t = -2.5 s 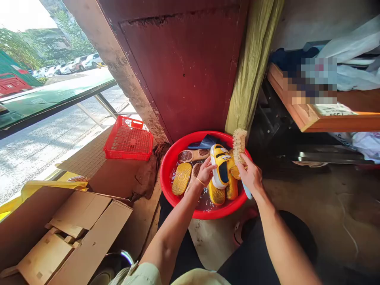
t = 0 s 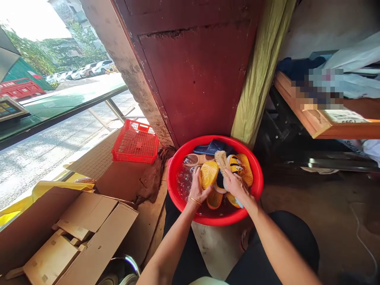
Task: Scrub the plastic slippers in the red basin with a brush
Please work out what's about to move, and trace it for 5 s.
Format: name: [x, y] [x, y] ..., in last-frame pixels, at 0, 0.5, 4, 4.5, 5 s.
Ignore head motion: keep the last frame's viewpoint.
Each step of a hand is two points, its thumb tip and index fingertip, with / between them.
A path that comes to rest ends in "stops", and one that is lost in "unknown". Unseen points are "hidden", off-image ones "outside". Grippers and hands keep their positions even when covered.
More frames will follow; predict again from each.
scrub brush with light blue handle: [223, 164] [220, 161] [194, 184] [188, 186] [241, 148]
yellow clog with teal trim: [208, 174] [208, 184] hidden hidden [210, 166]
left hand: [211, 186]/[201, 169] [205, 182]/[207, 175] unknown
right hand: [227, 176]/[224, 167] [223, 177]/[220, 167] [211, 197]/[199, 188] [207, 198]/[194, 189] [242, 166]/[242, 155]

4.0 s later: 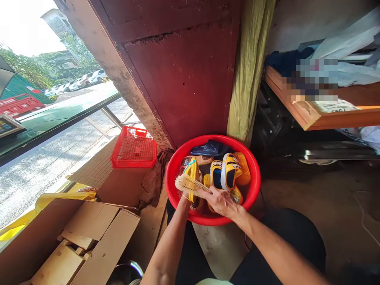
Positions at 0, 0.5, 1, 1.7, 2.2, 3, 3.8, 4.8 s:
scrub brush with light blue handle: [191, 186] [185, 189] [235, 147] [241, 152] [202, 172] [198, 173] hidden [200, 169]
yellow clog with teal trim: hidden hidden [205, 166] [234, 158] stops
beige slipper with brown tread: [202, 196] [202, 196] [202, 196] [202, 196] [196, 190] [197, 190] [199, 188] [196, 186]
right hand: [209, 198]/[197, 189] [205, 199]/[192, 191] [238, 165]/[237, 153] [244, 167]/[242, 158] [214, 185]/[208, 177] [212, 187]/[206, 178] unknown

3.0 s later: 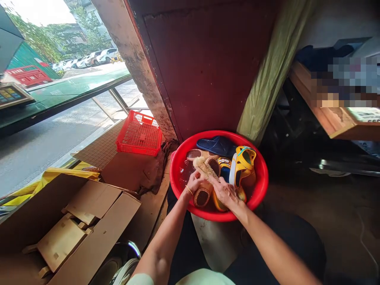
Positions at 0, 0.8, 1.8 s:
left hand: [208, 181]/[207, 169] [204, 174]/[200, 168] [205, 180]/[204, 169]

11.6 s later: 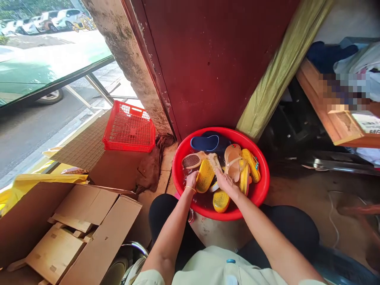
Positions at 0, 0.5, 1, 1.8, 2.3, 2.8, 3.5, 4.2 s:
scrub brush with light blue handle: [215, 165] [212, 168] [220, 166] [213, 181] [212, 182] [226, 161] [217, 166] [227, 163]
yellow clog with green decoration: [205, 175] [205, 176] [209, 178] [209, 174] [207, 174] [212, 175] [212, 180] [214, 173]
left hand: [199, 171]/[201, 173] [192, 167]/[202, 172] [207, 177]/[205, 178] [202, 170]/[210, 172] [195, 168]/[209, 170] [211, 175]/[213, 180] [226, 198]/[225, 193] [216, 185]/[207, 172]
right hand: [219, 179]/[217, 170] [219, 185]/[215, 175] [223, 183]/[221, 173] [223, 194]/[216, 183] [224, 199]/[217, 188] [228, 180]/[226, 169] [225, 183]/[220, 172] [228, 184]/[227, 173]

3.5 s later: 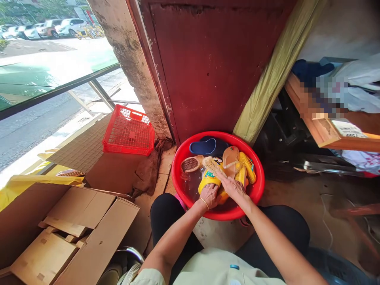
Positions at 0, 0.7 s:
scrub brush with light blue handle: [214, 167] [224, 164]
left hand: [222, 198]/[221, 193] [213, 185]/[204, 174]

